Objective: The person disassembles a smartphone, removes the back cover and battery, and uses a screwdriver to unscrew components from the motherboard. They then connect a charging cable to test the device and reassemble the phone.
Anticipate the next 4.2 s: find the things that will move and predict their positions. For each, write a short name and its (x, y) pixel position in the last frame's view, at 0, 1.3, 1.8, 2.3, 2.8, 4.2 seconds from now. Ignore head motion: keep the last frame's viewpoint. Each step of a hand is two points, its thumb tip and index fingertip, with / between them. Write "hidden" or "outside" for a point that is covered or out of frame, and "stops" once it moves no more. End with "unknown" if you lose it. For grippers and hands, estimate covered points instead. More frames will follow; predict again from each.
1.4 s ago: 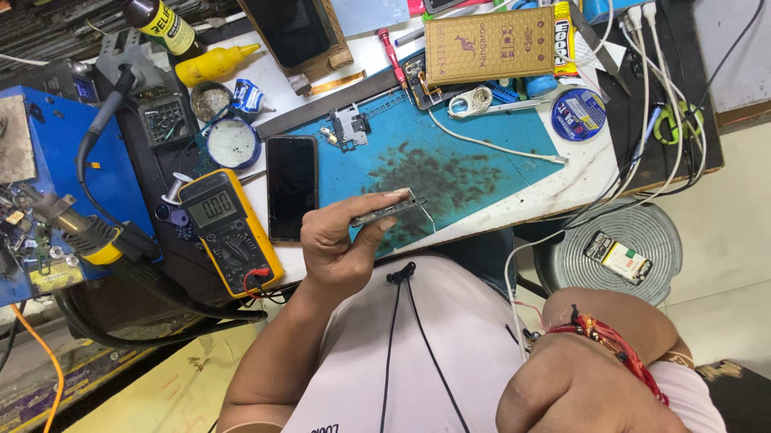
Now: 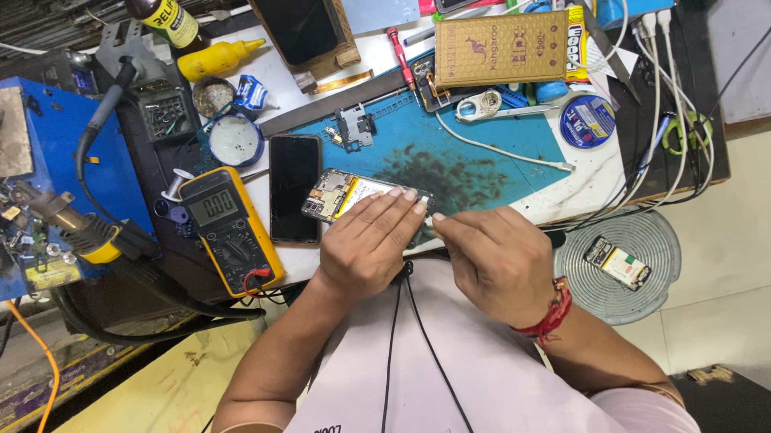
opened smartphone with exposed battery: (365, 202) (425, 191) (437, 182) (426, 164) (416, 156) (420, 139)
white charging cable: (554, 227) (492, 184) (528, 175) stops
left hand: (397, 225)/(419, 200) (417, 223)/(398, 168) (424, 213)/(404, 167) (402, 202)/(381, 166) (397, 194)/(391, 161) (402, 173)/(395, 137)
right hand: (448, 234)/(438, 215) (468, 219)/(472, 201) (448, 219)/(449, 201) (439, 184)/(442, 174) (422, 175)/(425, 164) (424, 155)/(427, 145)

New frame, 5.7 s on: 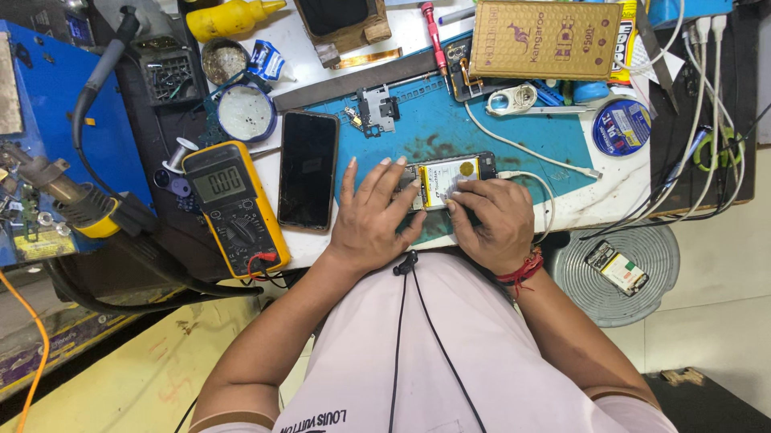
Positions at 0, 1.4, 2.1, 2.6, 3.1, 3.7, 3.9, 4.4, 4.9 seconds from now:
opened smartphone with exposed battery: (446, 182) (446, 167) (441, 162) (441, 160) (437, 175) (431, 212) (431, 226) (448, 239) (650, 155)
black smartphone: (307, 170) (307, 170) (307, 170) (307, 170) (307, 170) (307, 170) (307, 170) (310, 177) (324, 176)
white charging cable: (549, 191) (549, 191) (549, 191) (549, 191) (549, 191) (549, 191) (549, 191) (587, 135) (660, 25)
left hand: (423, 214)/(416, 182) (428, 199)/(419, 158) (422, 196)/(415, 155) (423, 194)/(416, 152) (418, 209)/(411, 166) (414, 237)/(402, 189) (396, 239)/(379, 200) (350, 242)/(290, 206) (359, 246)/(296, 209)
right hand: (447, 200)/(452, 190) (447, 186)/(453, 179) (443, 188)/(447, 179) (442, 184)/(446, 176) (439, 199)/(443, 192) (431, 233)/(435, 230) (434, 248)/(439, 238) (451, 269)/(462, 219) (615, 183)/(678, 171)

